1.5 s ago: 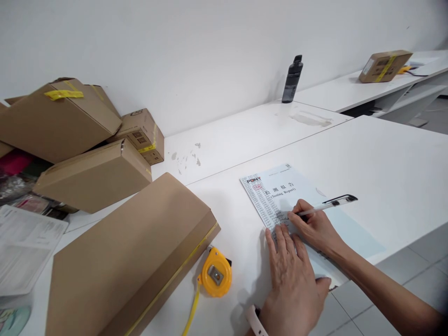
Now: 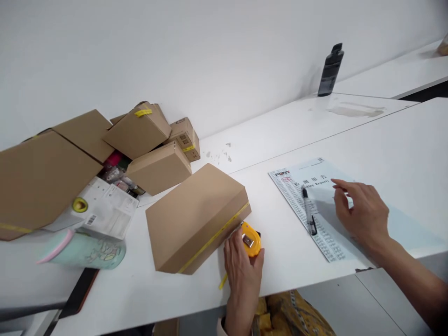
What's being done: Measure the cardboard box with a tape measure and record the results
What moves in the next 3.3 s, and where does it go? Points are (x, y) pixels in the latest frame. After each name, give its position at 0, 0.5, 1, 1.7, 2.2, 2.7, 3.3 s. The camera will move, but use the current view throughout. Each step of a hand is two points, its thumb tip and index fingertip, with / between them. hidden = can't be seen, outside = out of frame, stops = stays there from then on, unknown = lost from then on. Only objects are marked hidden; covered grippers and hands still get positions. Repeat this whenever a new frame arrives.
yellow tape measure: (250, 241) (247, 300) (114, 268) (123, 262) (123, 276) (218, 296) (223, 287)
flat cardboard box with yellow tape seam: (198, 218) (198, 218) (198, 218) (198, 218) (198, 218) (203, 218) (211, 219)
left hand: (258, 250)/(244, 231) (239, 324)/(229, 257) (95, 268)/(116, 252) (107, 260)/(128, 253) (105, 284)/(131, 256) (207, 322)/(221, 278) (205, 296)/(226, 270)
right hand: (334, 196)/(326, 185) (267, 256)/(275, 270) (221, 165)/(231, 170) (212, 179)/(222, 184) (211, 174)/(228, 181) (184, 166)/(192, 175) (204, 180)/(188, 179)

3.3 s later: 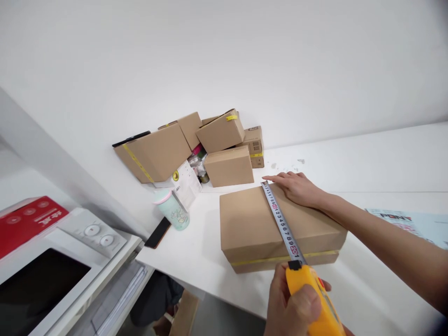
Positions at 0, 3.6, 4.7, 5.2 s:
yellow tape measure: (313, 299) (304, 308) hidden hidden
flat cardboard box with yellow tape seam: (280, 227) (277, 206) (248, 219) (248, 219)
left hand: (307, 293)/(314, 285) (321, 330)/(304, 283) unknown
right hand: (283, 186)/(264, 180) (297, 172)/(272, 171) outside outside

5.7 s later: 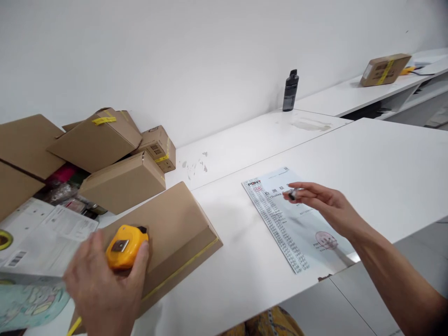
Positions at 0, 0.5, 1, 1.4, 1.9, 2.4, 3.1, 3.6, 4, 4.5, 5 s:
black and clear pen: (294, 194) (311, 212) (326, 197) (315, 202) stops
left hand: (139, 243)/(107, 229) (321, 288)/(291, 232) (314, 273)/(292, 230) unknown
right hand: (297, 194)/(287, 188) (281, 201)/(277, 201) (285, 198)/(291, 207) (281, 207)/(291, 217) (281, 210)/(292, 218) (279, 211)/(291, 219) (281, 209)/(293, 218) stops

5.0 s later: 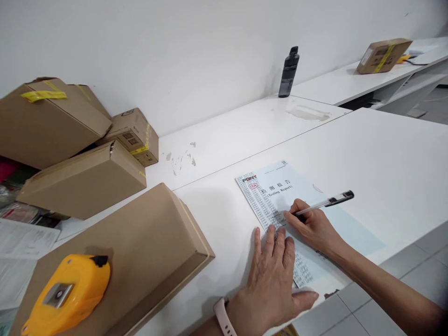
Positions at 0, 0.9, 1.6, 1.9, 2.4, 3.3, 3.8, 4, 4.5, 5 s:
yellow tape measure: (69, 291) (69, 291) (69, 291) (69, 291) (69, 291) outside outside outside outside outside
black and clear pen: (319, 205) (320, 204) (295, 223) (295, 223) (295, 223) (295, 223) (295, 223) (295, 223) hidden hidden
right hand: (284, 213)/(297, 222) (285, 211)/(297, 221) (304, 203)/(288, 193) (301, 202)/(288, 196) (315, 207)/(299, 196) unknown

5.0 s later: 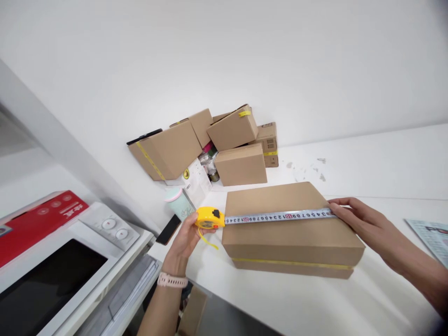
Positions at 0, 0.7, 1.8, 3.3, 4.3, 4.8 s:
yellow tape measure: (209, 219) (309, 256) (283, 209) (255, 278) (258, 296) (230, 281)
flat cardboard box with yellow tape seam: (289, 230) (289, 230) (289, 230) (271, 223) (277, 236) (303, 259)
left hand: (199, 212)/(208, 213) (312, 262)/(305, 237) (297, 204)/(283, 193) (245, 273)/(260, 249) (245, 292)/(260, 266) unknown
right hand: (330, 201)/(327, 207) (273, 172)/(277, 182) (276, 190)/(277, 195) (270, 175)/(272, 183) (271, 183)/(275, 193) (336, 204)/(324, 207)

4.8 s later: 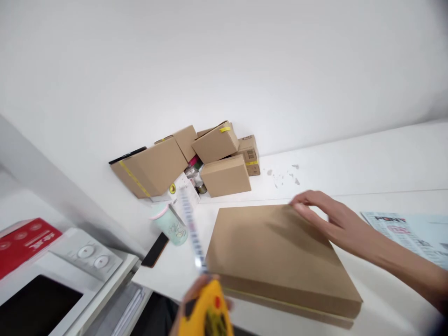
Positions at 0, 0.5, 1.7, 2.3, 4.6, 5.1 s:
yellow tape measure: (219, 294) (197, 285) (339, 326) (335, 319) outside (367, 329)
flat cardboard box with yellow tape seam: (280, 259) (295, 260) (301, 215) (300, 215) (279, 226) (279, 226)
right hand: (298, 205)/(292, 209) (359, 296)/(343, 253) (313, 172)/(307, 177) (320, 181)/(283, 181) outside outside

